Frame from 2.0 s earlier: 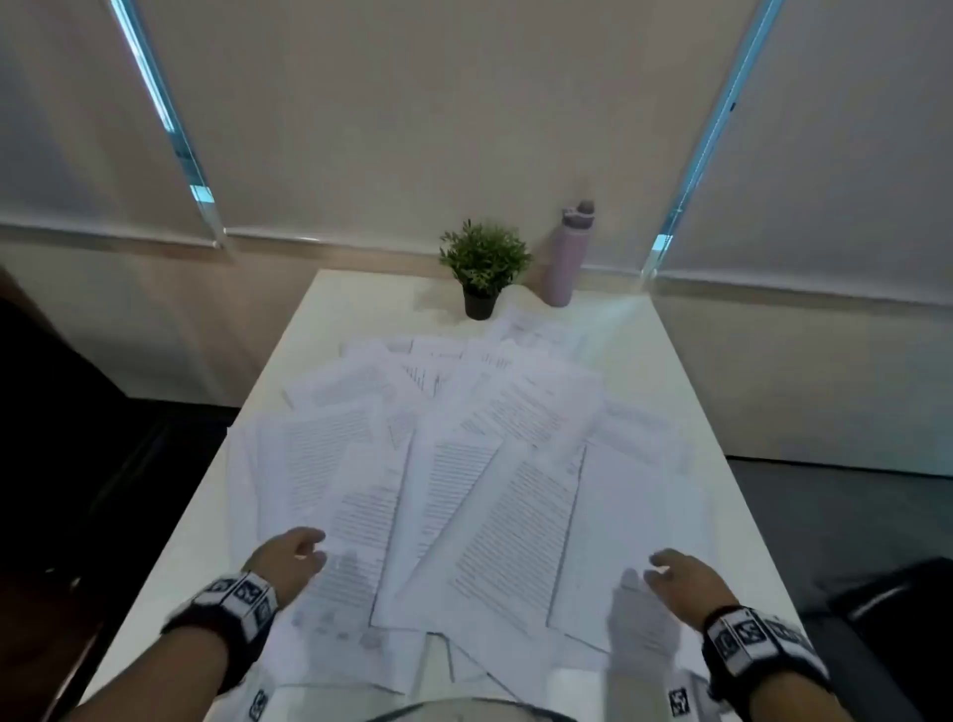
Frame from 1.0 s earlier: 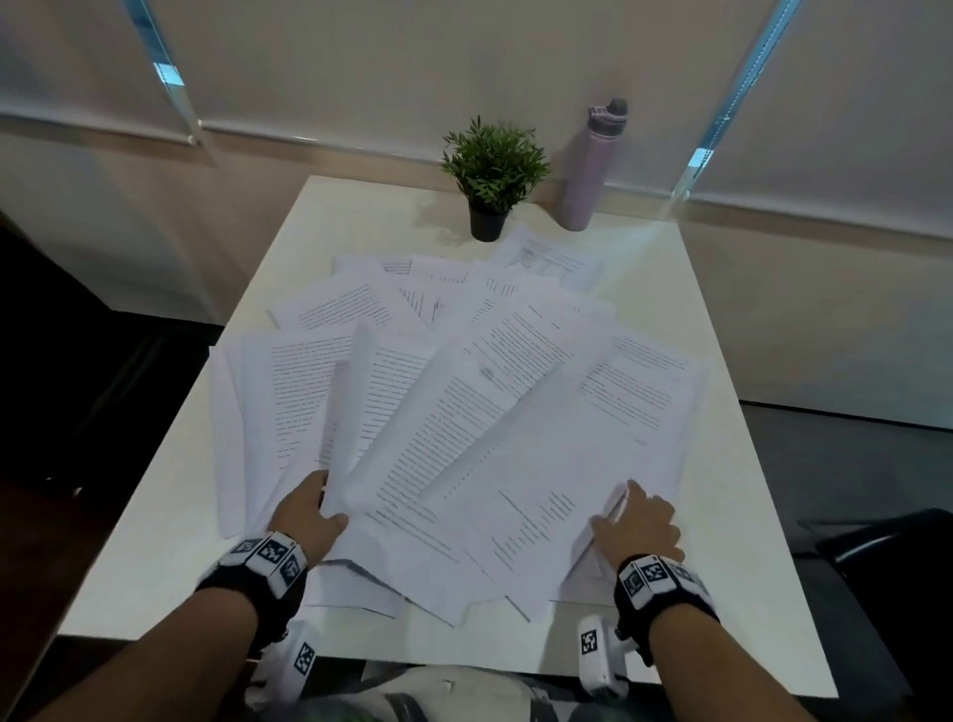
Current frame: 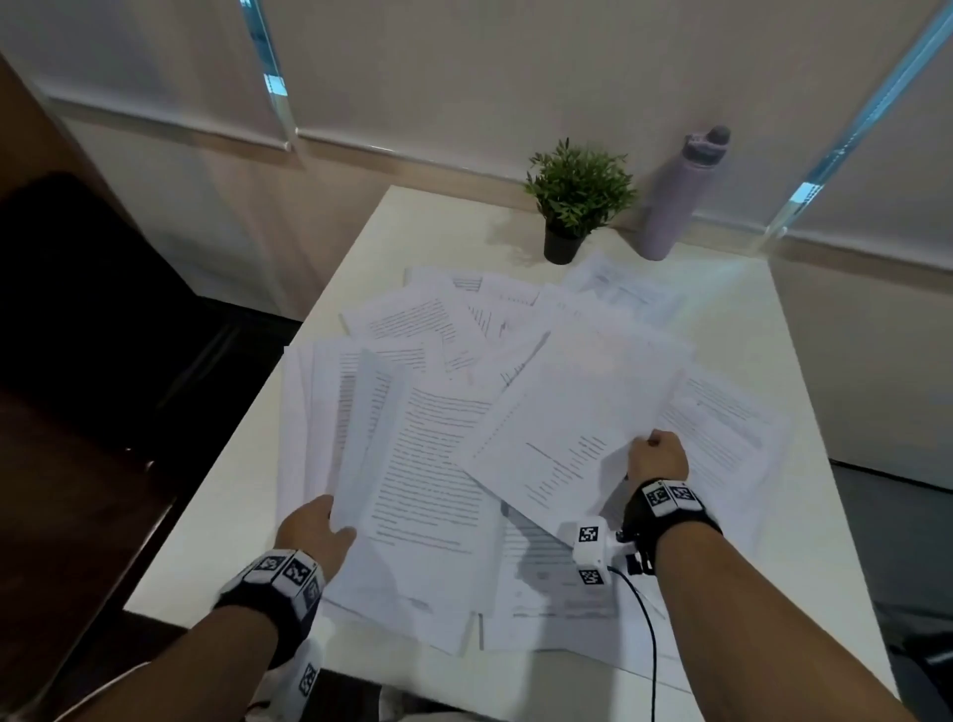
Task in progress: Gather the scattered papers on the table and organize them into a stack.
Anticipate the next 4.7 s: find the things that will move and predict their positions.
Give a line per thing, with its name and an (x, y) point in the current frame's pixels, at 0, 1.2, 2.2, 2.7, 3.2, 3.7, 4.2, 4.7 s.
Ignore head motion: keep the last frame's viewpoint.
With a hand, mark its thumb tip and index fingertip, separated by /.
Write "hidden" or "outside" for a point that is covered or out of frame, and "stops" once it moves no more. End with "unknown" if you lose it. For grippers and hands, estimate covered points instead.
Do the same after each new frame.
stack of printed papers: (414, 491) (382, 440) (404, 493) (361, 487) (311, 336) (429, 347) (443, 436) (447, 439)
table of contents sheet: (566, 432) (569, 445) (456, 490) (371, 509) (333, 358) (441, 367) (450, 448) (454, 450)
printed text sheet: hidden hidden (565, 379) (544, 405) (561, 409) (573, 445) (584, 456) (658, 491)
left hand: (349, 523)/(339, 510) (311, 492)/(283, 448) (323, 526)/(308, 510) (275, 525)/(284, 494) (208, 411)/(212, 384) (356, 405)/(354, 393) (371, 448)/(363, 455) (372, 452)/(368, 468)
right hand: (644, 440)/(649, 439) (636, 436)/(635, 457) (535, 451)/(527, 458) (512, 499)/(490, 463) (513, 493)/(504, 451) (586, 529)/(575, 514) (648, 493)/(663, 466) (728, 551)/(738, 541)

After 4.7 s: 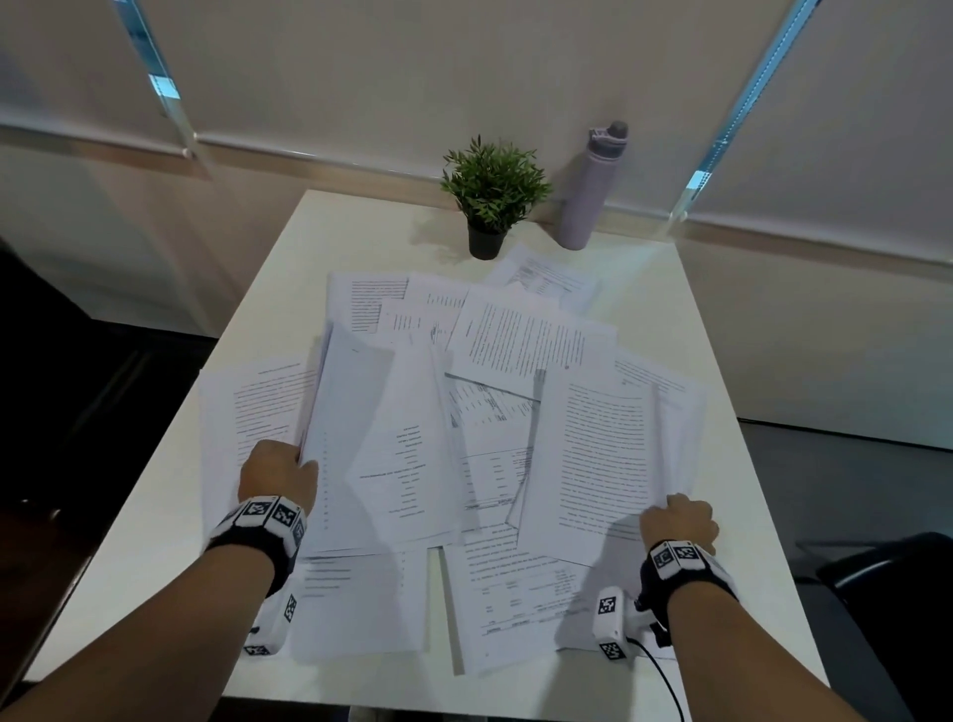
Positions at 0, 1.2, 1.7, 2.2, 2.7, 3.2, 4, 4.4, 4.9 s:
stack of printed papers: (381, 444) (303, 382) (411, 439) (438, 332) (430, 425) (435, 429) (435, 424) (434, 420) (437, 407)
printed text sheet: (593, 469) (476, 366) (424, 438) hidden hidden hidden hidden hidden hidden
left hand: (304, 467)/(299, 484) (255, 451)/(240, 424) (344, 465)/(320, 439) (362, 401)/(351, 377) (367, 391)/(345, 381) (357, 453)/(367, 398) (364, 420)/(361, 375) (379, 418)/(369, 377) (385, 413)/(374, 377)
right hand: (658, 516)/(666, 506) (557, 400)/(550, 400) (489, 471)/(485, 426) (510, 407)/(518, 360) (533, 387)/(530, 304) (516, 441)/(522, 372) (522, 423)/(520, 373) (531, 402)/(521, 334) (510, 408)/(523, 351)

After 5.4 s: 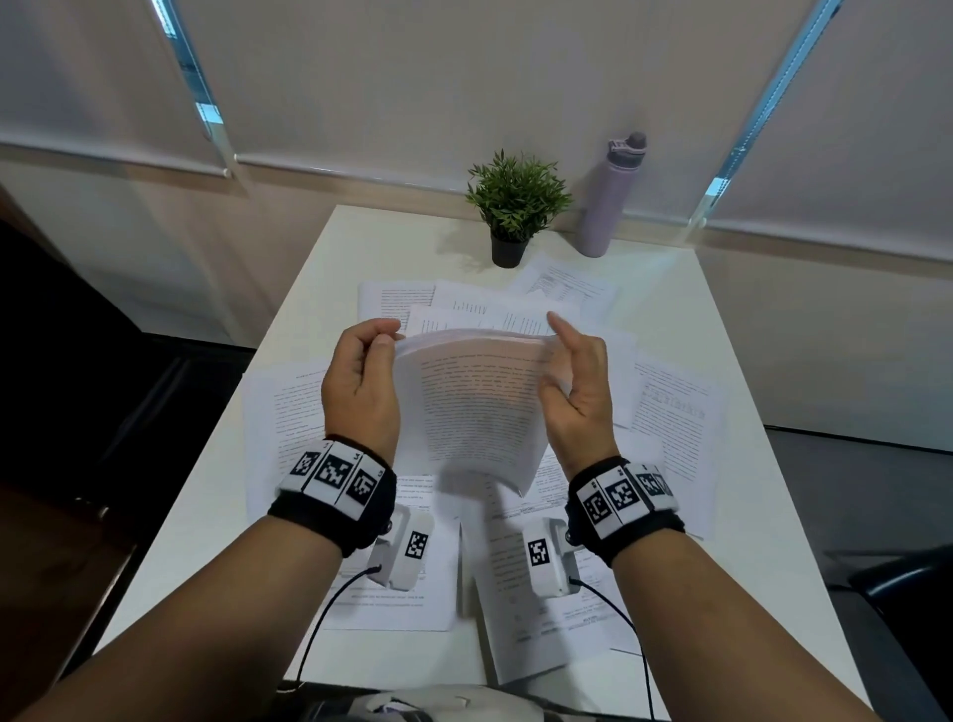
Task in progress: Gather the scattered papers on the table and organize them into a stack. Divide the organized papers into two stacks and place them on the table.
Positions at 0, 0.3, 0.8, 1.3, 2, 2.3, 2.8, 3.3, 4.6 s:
stack of printed papers: (469, 405) (473, 406) (474, 401) (472, 445) (333, 480) (297, 477) (453, 450) (666, 496) (679, 492)
left hand: (382, 336)/(398, 324) (428, 364)/(390, 328) (412, 406)/(403, 377) (399, 455)/(399, 433) (275, 515)/(267, 499) (236, 519)/(223, 499) (398, 471)/(390, 447) (417, 512)/(375, 461) (359, 534)/(351, 500)
right hand: (548, 381)/(550, 317) (547, 389)/(577, 318) (535, 395)/(537, 375) (545, 410)/(539, 388) (517, 495)/(533, 452) (472, 493)/(489, 449) (520, 442)/(518, 440) (745, 490)/(737, 490) (491, 422)/(486, 392)

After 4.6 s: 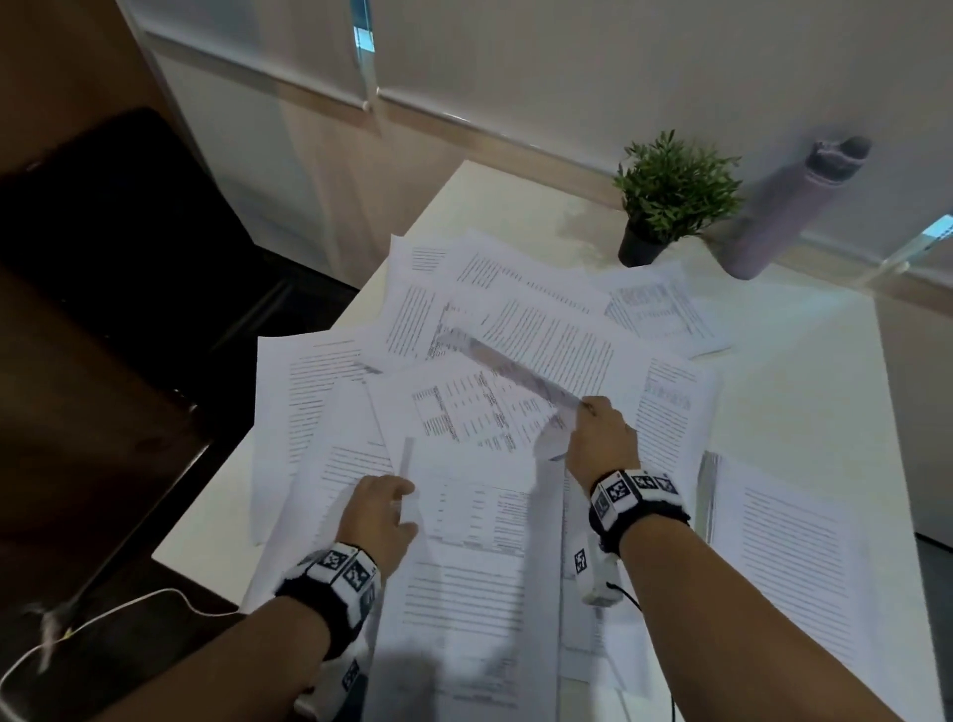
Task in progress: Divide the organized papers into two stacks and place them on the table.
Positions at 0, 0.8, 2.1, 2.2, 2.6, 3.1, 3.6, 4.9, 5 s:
stack of printed papers: (462, 566) (422, 471) (376, 506) (382, 500) (372, 491) (369, 379) (499, 372) (416, 458) (420, 456)
printed text sheet with heading: (551, 354) (538, 535) (546, 477) (550, 479) (540, 494) (553, 482) (555, 396) hidden hidden
left hand: (412, 524)/(412, 485) (418, 392)/(412, 387) (306, 477)/(301, 421) (309, 467)/(305, 451) (308, 456)/(282, 458) (321, 406)/(311, 410) (397, 378)/(374, 322) (348, 461)/(345, 434) (345, 457)/(347, 431)
right hand: (579, 444)/(581, 409) (599, 525)/(637, 487) (612, 475)/(606, 481) (620, 476)/(612, 480) (610, 488)/(604, 497) (625, 477)/(617, 480) (613, 424)/(607, 402) (530, 537)/(519, 503) (558, 499)/(548, 474)

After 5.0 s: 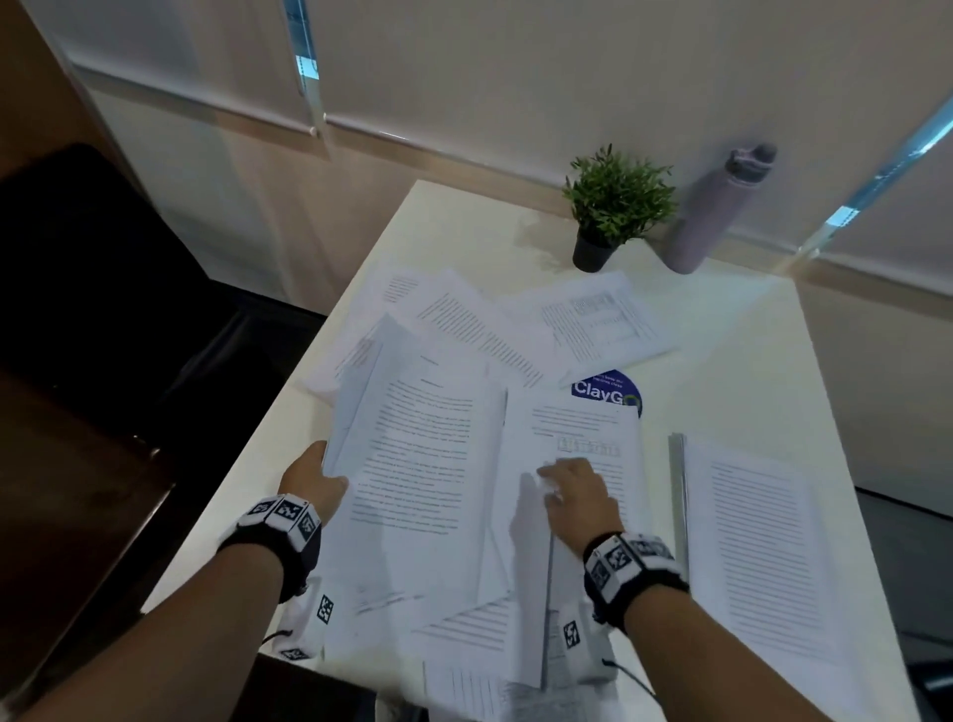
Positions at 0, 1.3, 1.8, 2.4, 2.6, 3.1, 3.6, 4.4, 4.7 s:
stack of printed papers: (414, 469) (406, 491) (380, 485) (378, 485) (353, 441) (435, 491) (502, 532) (485, 512) (475, 529)
mostly blank printed sheet: (499, 618) (499, 618) (522, 598) (597, 553) (623, 489) (551, 541) hidden hidden hidden
left hand: (341, 480)/(338, 453) (335, 484)/(325, 470) (304, 483)/(300, 482) (310, 480)/(299, 465) (276, 460)/(267, 446) (353, 495)/(336, 488) (418, 477)/(414, 474) (368, 496)/(345, 466) (399, 483)/(374, 450)
right hand: (549, 494)/(536, 471) (556, 475)/(555, 458) (599, 540)/(600, 558) (681, 519)/(684, 477) (708, 462)/(701, 425) (595, 517)/(588, 513) (571, 531)/(564, 510) (549, 510)/(541, 491) (542, 522)/(549, 488)

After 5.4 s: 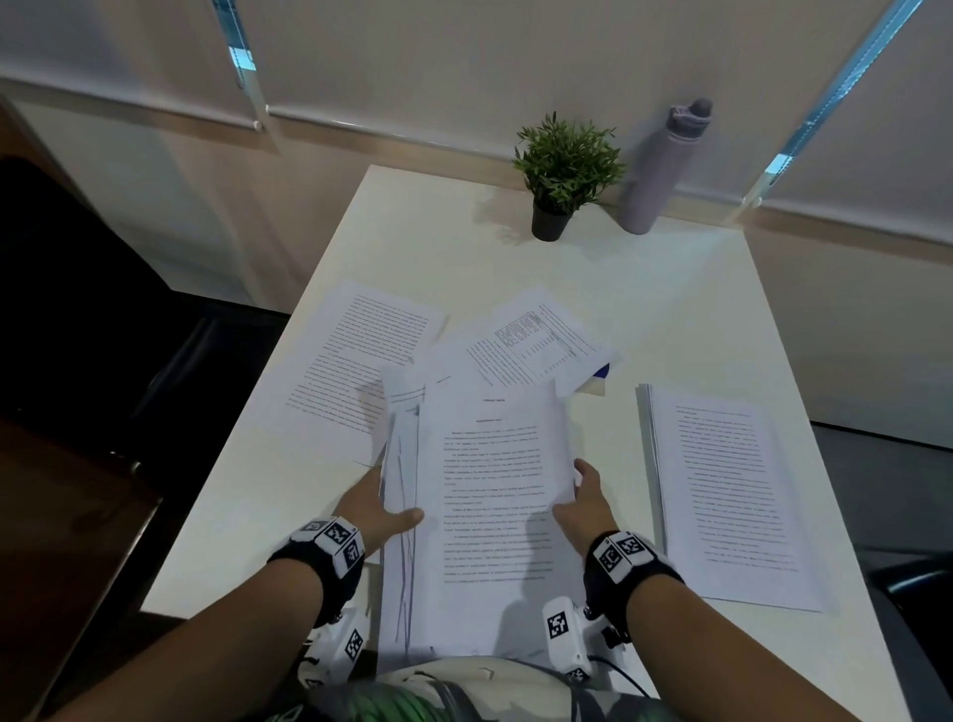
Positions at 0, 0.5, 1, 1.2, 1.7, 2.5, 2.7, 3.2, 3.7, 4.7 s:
stack of printed papers: (479, 521) (485, 498) (481, 447) (491, 432) (489, 424) (421, 453) (429, 452) (448, 475) (449, 468) (512, 487)
printed sheet with a table: (529, 345) (529, 345) hidden hidden hidden (542, 348) (543, 333) (496, 317) (459, 442) (546, 498)
left hand: (425, 506)/(393, 466) (421, 496)/(389, 455) (411, 448)/(390, 407) (411, 403)/(389, 383) (372, 453)/(377, 434) (342, 460)/(286, 436) (341, 456)/(303, 445) (359, 483)/(344, 443) (403, 448)/(354, 436) (409, 439)/(413, 448)
right hand: (552, 506)/(574, 462) (563, 502)/(556, 456) (545, 449)/(546, 425) (553, 448)/(557, 424) (549, 427)/(552, 409) (552, 419)/(556, 403) (568, 394)/(569, 364) (574, 385)/(560, 350) (538, 479)/(528, 428) (578, 484)/(582, 447)

